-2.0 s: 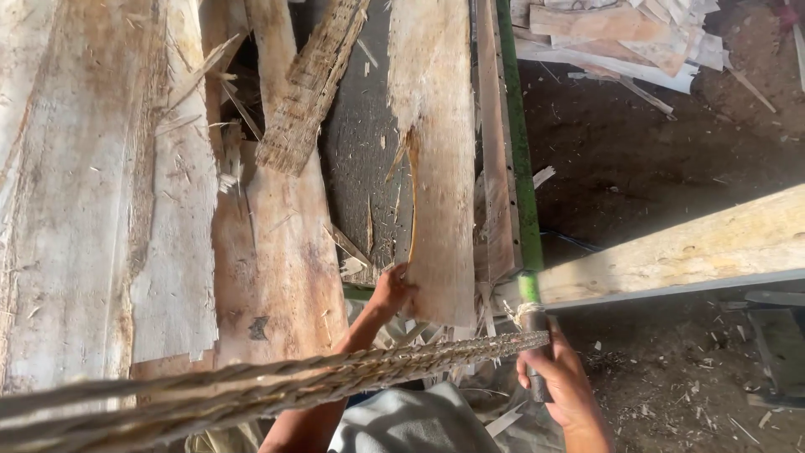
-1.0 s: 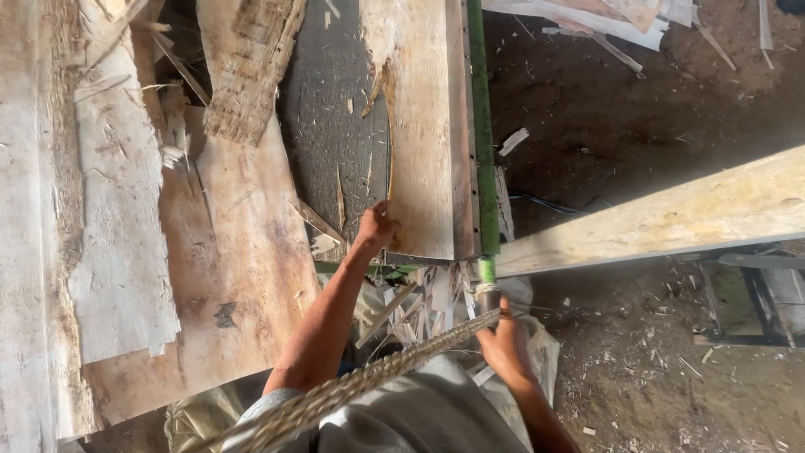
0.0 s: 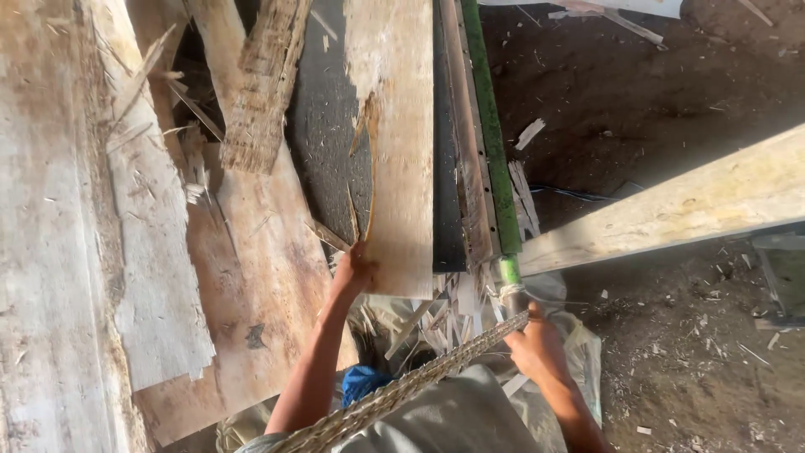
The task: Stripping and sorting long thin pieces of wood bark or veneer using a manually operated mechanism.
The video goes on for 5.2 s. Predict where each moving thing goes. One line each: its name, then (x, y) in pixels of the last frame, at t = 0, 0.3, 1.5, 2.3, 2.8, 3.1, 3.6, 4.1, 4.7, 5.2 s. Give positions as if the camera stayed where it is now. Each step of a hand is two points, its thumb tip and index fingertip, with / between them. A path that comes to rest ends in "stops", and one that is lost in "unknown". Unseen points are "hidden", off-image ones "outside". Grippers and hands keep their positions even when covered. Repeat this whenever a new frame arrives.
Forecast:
notched tan veneer strip: (400, 120) (395, 117) (396, 135) (405, 139) (405, 136) (407, 141) (412, 139) (426, 126) (433, 120) (426, 123)
green cutter blade lever with handle: (488, 132) (488, 126) (494, 116) (489, 128) (502, 124) (494, 131) (495, 130) (502, 135) (509, 135) (497, 134)
left hand: (374, 266)/(370, 242) (437, 275)/(400, 237) (368, 277)/(367, 289) (399, 317)/(393, 314) (398, 307)/(395, 292) (395, 300)/(386, 268) (409, 291)/(397, 261) (422, 264)/(409, 233) (426, 254)/(412, 229) (423, 253)/(408, 228)
right hand: (510, 331)/(523, 309) (501, 330)/(514, 319) (504, 329)/(516, 322) (504, 329)/(512, 316) (527, 337)/(538, 300) (511, 335)/(518, 307) (514, 333)/(522, 310) (515, 338)/(523, 316) (526, 339)/(532, 311) (524, 341)/(527, 305)

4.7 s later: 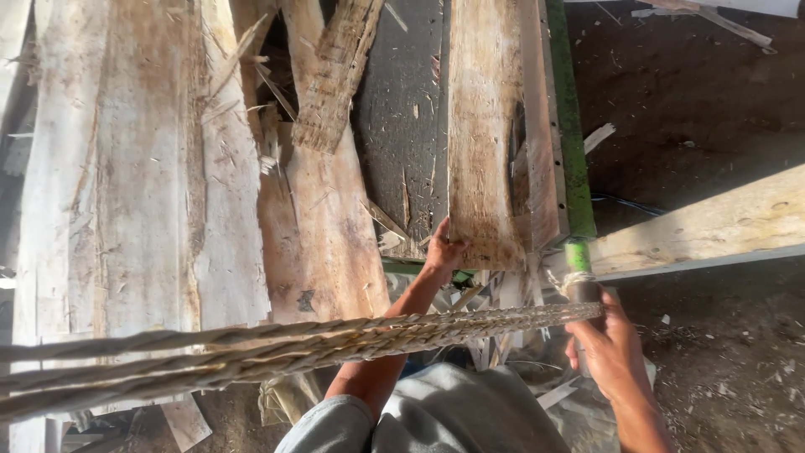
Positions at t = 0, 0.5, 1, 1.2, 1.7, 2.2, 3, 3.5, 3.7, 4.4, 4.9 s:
notched tan veneer strip: (482, 107) (475, 110) (470, 107) (472, 106) (478, 108) (471, 112) (456, 138) (467, 146) (465, 136) (471, 179) (425, 181)
green cutter blade lever with handle: (560, 111) (550, 110) (547, 107) (550, 112) (538, 116) (521, 122) (558, 124) (549, 92) stops
left hand: (467, 240)/(455, 215) (465, 239)/(451, 214) (465, 235)/(451, 210) (466, 235)/(451, 211) (465, 233)/(454, 204) (461, 224)/(447, 198) (427, 282)/(439, 283) (452, 288)/(453, 287) (447, 286)/(448, 281) (445, 230)/(459, 235) (436, 251)/(437, 239)
right hand: (567, 318)/(574, 292) (565, 319)/(570, 286) (568, 311)/(572, 282) (568, 306)/(573, 276) (537, 312)/(549, 304) (517, 307)/(535, 289) (578, 319)/(567, 300) (507, 292)/(508, 290) (538, 328)/(535, 329) (503, 378)/(501, 355) (489, 365)/(487, 359)

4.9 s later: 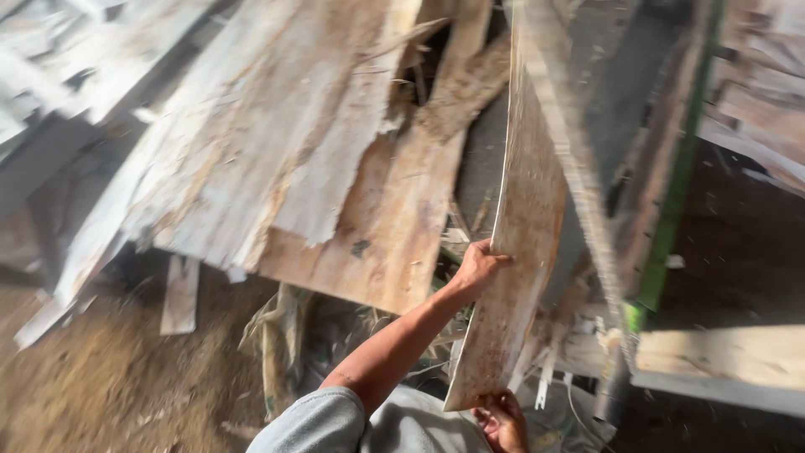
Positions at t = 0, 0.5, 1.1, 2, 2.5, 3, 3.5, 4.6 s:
notched tan veneer strip: (526, 208) (281, 146) hidden hidden hidden hidden hidden hidden
short rough bark piece: (472, 86) (472, 86) (472, 86) (472, 86) (472, 86) (472, 86) (460, 68) (444, 195)
left hand: (513, 259)/(517, 251) (279, 197)/(282, 190) (79, 237)/(112, 226) (196, 223)/(170, 203) (315, 202)/(306, 170) (326, 205)/(308, 172) (322, 211)/(308, 176) (441, 259)/(459, 262)
right hand: (489, 397)/(490, 391) (417, 312)/(423, 291) (115, 232)/(117, 219) (262, 268)/(273, 261) (390, 190)/(404, 185) (414, 136)/(443, 114) (476, 156)/(474, 156) (449, 303)/(457, 298)

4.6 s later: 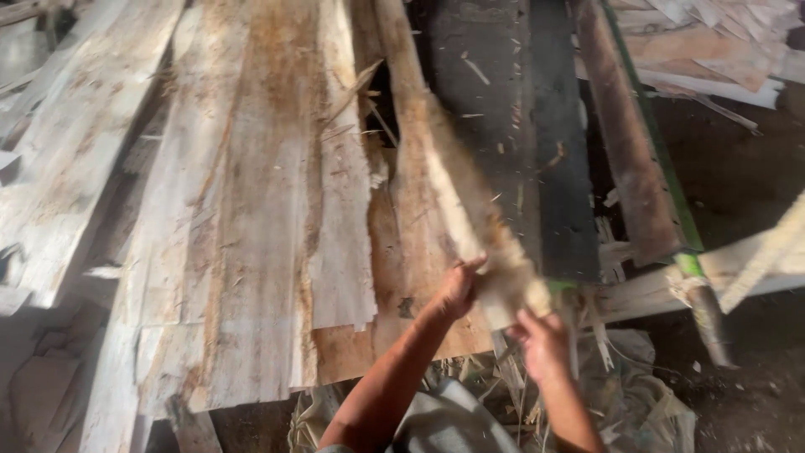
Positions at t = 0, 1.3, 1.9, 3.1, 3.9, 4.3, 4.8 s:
green cutter blade lever with handle: (639, 145) (639, 145) (639, 145) (639, 145) (639, 145) (652, 123) (680, 119)
long veneer sheet with bark edges: (270, 189) (270, 189) (270, 189) (449, 171) (528, 192) (540, 186) (558, 167)
left hand: (475, 271)/(493, 266) (334, 340)/(299, 325) (228, 348)/(181, 359) (431, 304)/(431, 294) (527, 348)/(523, 343) (553, 346)/(552, 327) (577, 312)/(573, 296)
right hand: (520, 310)/(521, 301) (468, 332)/(469, 320) (322, 327)/(324, 308) (489, 273)/(490, 260) (705, 303)/(665, 300) (713, 302)/(704, 272) (747, 301)/(738, 264)

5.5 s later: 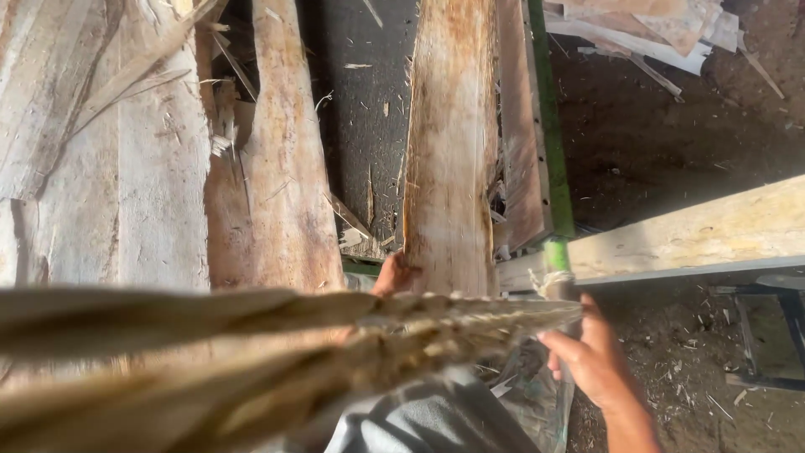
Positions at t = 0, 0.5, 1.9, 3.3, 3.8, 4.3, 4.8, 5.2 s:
green cutter blade lever with handle: (538, 120) (521, 137) (530, 152) (530, 152) (530, 152) (530, 152) (527, 122) (520, 126)
long veneer sheet with bark edges: (450, 145) (460, 136) (423, 166) (426, 160) (431, 162) (445, 160) (443, 157) (438, 151)
narrow veneer offcut: hidden hidden (479, 268) (483, 288) stops
left hand: (416, 265)/(423, 258) (427, 267)/(425, 254) (380, 311)/(379, 296) (393, 303)/(401, 299) (402, 314)/(405, 308) (405, 349)/(412, 333) (407, 347)/(414, 335) (411, 326)/(414, 307)
right hand: (542, 334)/(554, 307) (491, 336)/(503, 322) (458, 378)/(463, 376) (406, 340)/(423, 313) (447, 346)/(456, 338) (520, 353)/(503, 334) (517, 364)/(523, 334) (518, 363)/(528, 332)

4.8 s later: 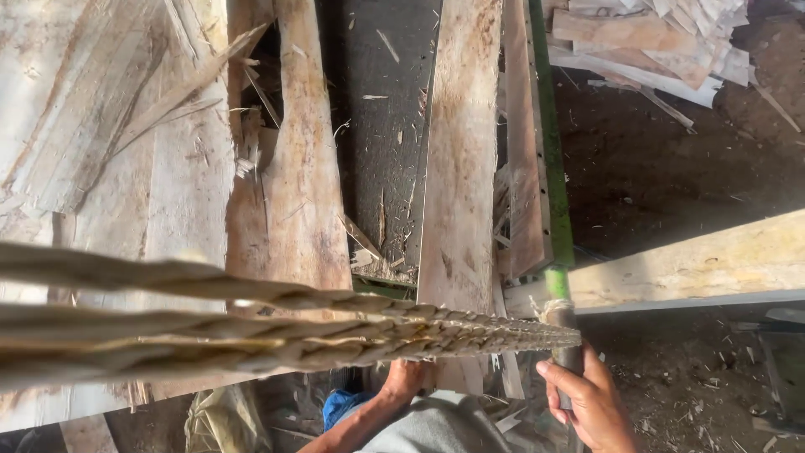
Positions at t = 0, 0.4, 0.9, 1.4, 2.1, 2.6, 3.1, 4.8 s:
green cutter blade lever with handle: (542, 138) (536, 142) (538, 156) (516, 159) (529, 167) (516, 163) (499, 176) hidden
long veneer sheet with bark edges: (460, 176) (457, 170) (472, 169) (469, 150) (433, 173) (382, 189) (389, 212) outside
left hand: (429, 361)/(436, 349) (433, 339)/(435, 320) (443, 313)/(442, 293) (450, 270)/(450, 254) (385, 325)/(386, 307) (297, 354)/(301, 332) (342, 315)/(351, 318) outside
right hand: (543, 366)/(546, 338) (543, 365)/(552, 336) (523, 363)/(536, 349) (498, 344)/(510, 331) (521, 358)/(532, 348) (554, 361)/(526, 341) (379, 402)/(409, 376) unknown

